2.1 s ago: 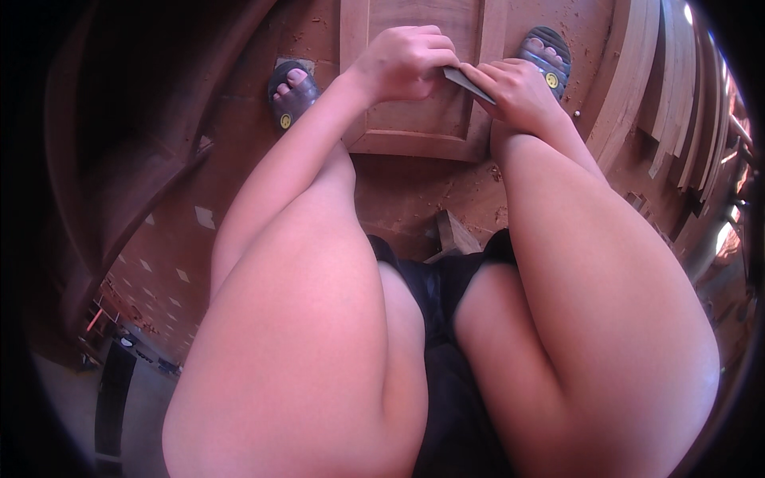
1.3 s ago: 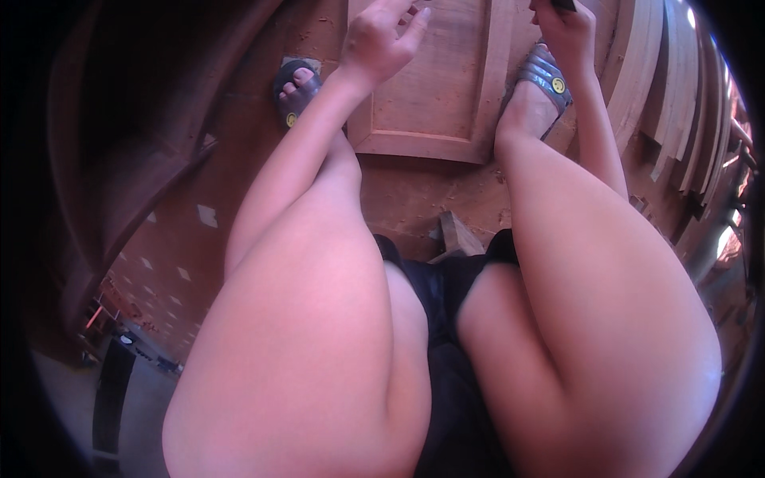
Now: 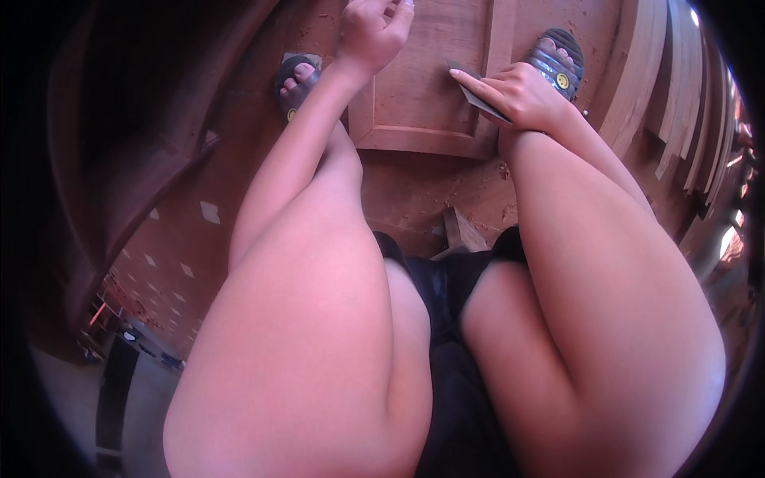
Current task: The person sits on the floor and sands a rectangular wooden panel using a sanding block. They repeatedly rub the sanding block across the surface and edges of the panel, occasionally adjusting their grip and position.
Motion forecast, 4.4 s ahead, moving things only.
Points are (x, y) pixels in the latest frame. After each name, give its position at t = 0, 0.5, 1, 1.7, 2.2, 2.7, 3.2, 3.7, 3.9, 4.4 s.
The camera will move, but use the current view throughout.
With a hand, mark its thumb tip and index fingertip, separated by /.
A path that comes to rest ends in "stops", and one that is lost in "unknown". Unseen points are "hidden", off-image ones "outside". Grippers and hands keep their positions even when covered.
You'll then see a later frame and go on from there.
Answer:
thin dark rectangular sanding plate: (478, 98) (458, 98) (465, 23) (465, 29) (461, 71) (467, 36) (461, 85) (415, 49) (419, 52) (414, 67)
left hand: outside (414, 2)/outside (423, 7)/outside (439, 29)/outside (441, 33)/(446, 0) outside outside (394, 1)/outside (403, 10)/outside (399, 12)/outside
right hand: (489, 94)/(454, 63) (476, 119)/(441, 89) (481, 15)/(485, 23) (478, 9)/outside (468, 45)/(462, 27) (480, 9)/outside (465, 57)/(458, 42) (430, 27)/(429, 15) (437, 30)/(437, 22) (424, 47)/(426, 39)

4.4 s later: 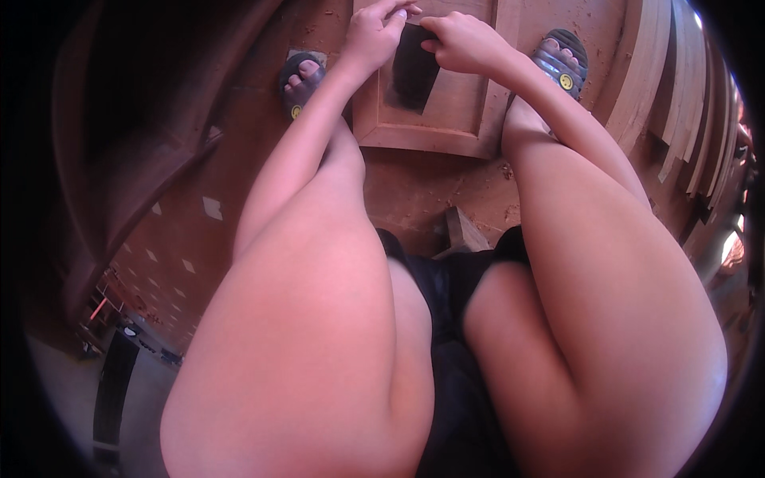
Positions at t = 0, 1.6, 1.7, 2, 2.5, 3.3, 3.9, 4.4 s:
thin dark rectangular sanding plate: (416, 66) (433, 88) (436, 89) (453, 72) (447, 90) (456, 89) (455, 139) (429, 74)
right hand: (427, 46)/(428, 38) (443, 69)/(449, 58) (448, 70)/(454, 60) (465, 51)/(472, 41) (459, 73)/(470, 65) (467, 69)/(475, 63) (463, 121)/(472, 116) (447, 58)/(470, 63)

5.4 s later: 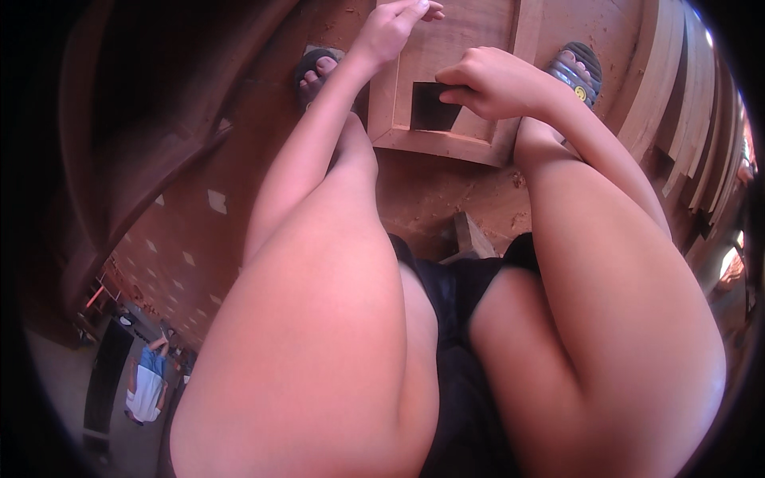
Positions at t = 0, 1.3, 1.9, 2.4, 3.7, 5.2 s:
thin dark rectangular sanding plate: (435, 105) (480, 102) (457, 136) (468, 34) (453, 144) (465, 2)
left hand: (419, 3)/(437, 9) (488, 99)/(484, 91) (457, 134)/(449, 131) (467, 35)/(473, 23) (388, 101)/(406, 92) (426, 5)/outside
right hand: (446, 97)/(466, 90) (490, 82)/(499, 89) (473, 119)/(485, 118) (482, 22)/(484, 20) (473, 130)/(464, 118) outside

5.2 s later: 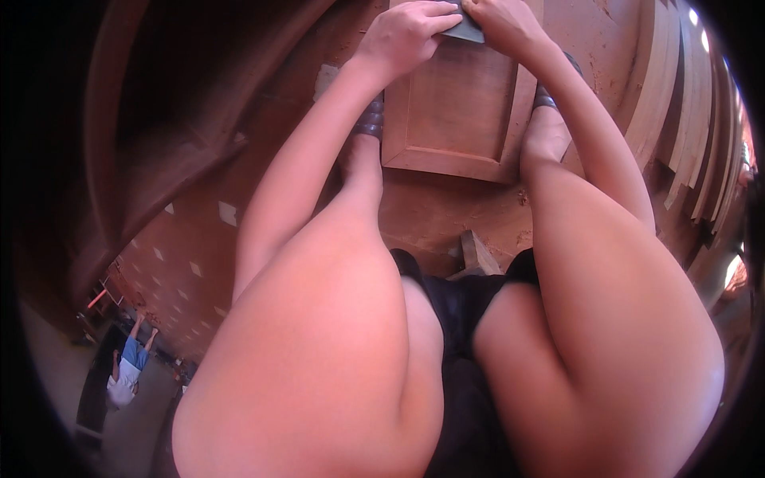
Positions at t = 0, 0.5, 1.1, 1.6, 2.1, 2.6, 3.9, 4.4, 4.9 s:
thin dark rectangular sanding plate: (464, 26) (473, 129) (441, 46) (454, 134) (470, 131) (464, 49) (482, 116) (461, 27) (429, 107)
left hand: (428, 31)/(461, 15) (440, 137)/(461, 124) (409, 58)/(443, 40) (425, 151)/(452, 138) (469, 135)/(466, 130) (446, 58)/(461, 41) (450, 122)/(466, 111) (438, 32)/(446, 27) (380, 34)/(392, 26)
right hand: (474, 17)/(473, 14) (487, 120)/(474, 111) (464, 49)/(463, 40) (485, 140)/(478, 127) (472, 145)/(475, 133) (479, 40)/(473, 29) (478, 116)/(468, 91) (467, 37)/(448, 14) (456, 109)/(408, 99)

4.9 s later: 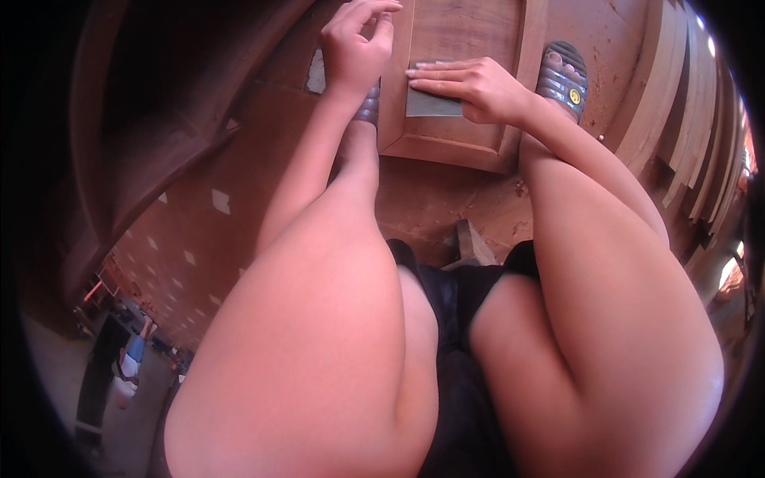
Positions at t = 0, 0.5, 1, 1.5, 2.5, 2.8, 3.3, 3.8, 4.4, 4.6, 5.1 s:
thin dark rectangular sanding plate: (435, 91) (473, 26) (473, 41) (450, 37) (479, 23) (463, 63) (469, 36) (456, 33) (448, 28) (463, 29) (459, 28)
left hand: (387, 13)/(400, 5) (427, 36)/(419, 1) (470, 77)/(445, 13) (453, 60)/(457, 48) (443, 48)/outside (459, 59)/(475, 11) (448, 29)/(457, 17) (434, 22)/(446, 11) outside (432, 1)/outside outside
right hand: (463, 95)/(413, 81) (479, 34)/(464, 10) (486, 23)/(470, 28) (460, 35)/(446, 43) (496, 19)/(489, 9) (467, 52)/(464, 50) (467, 35)/(457, 22) (458, 37)/(450, 26) (449, 19)/(438, 9) outside outside

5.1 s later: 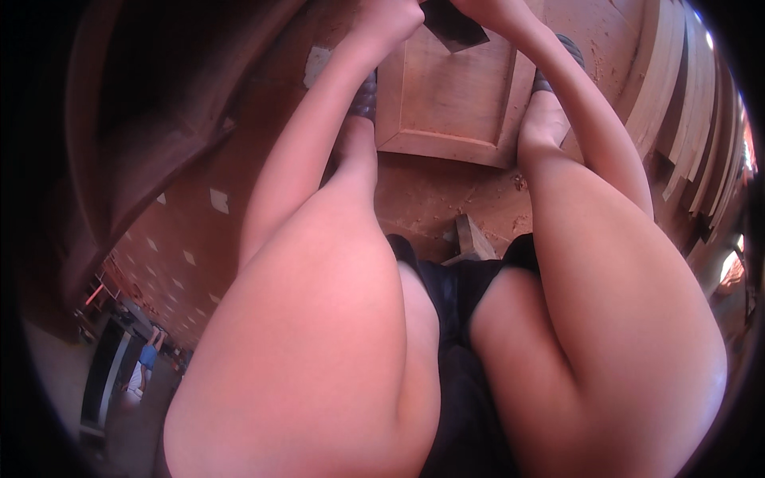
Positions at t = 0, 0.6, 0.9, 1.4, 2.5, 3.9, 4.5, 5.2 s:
thin dark rectangular sanding plate: (453, 23) (461, 48) (460, 11) (455, 15) (463, 72) (448, 41) (446, 32) (433, 53)
left hand: outside (438, 13)/(430, 7) outside outside (447, 50)/(437, 34) outside outside (421, 4)/(409, 5)
right hand: outside (441, 9)/(453, 12) outside outside (449, 37)/(467, 38) (472, 12)/(472, 16) (469, 4)/(467, 5) (441, 24)/(442, 28)

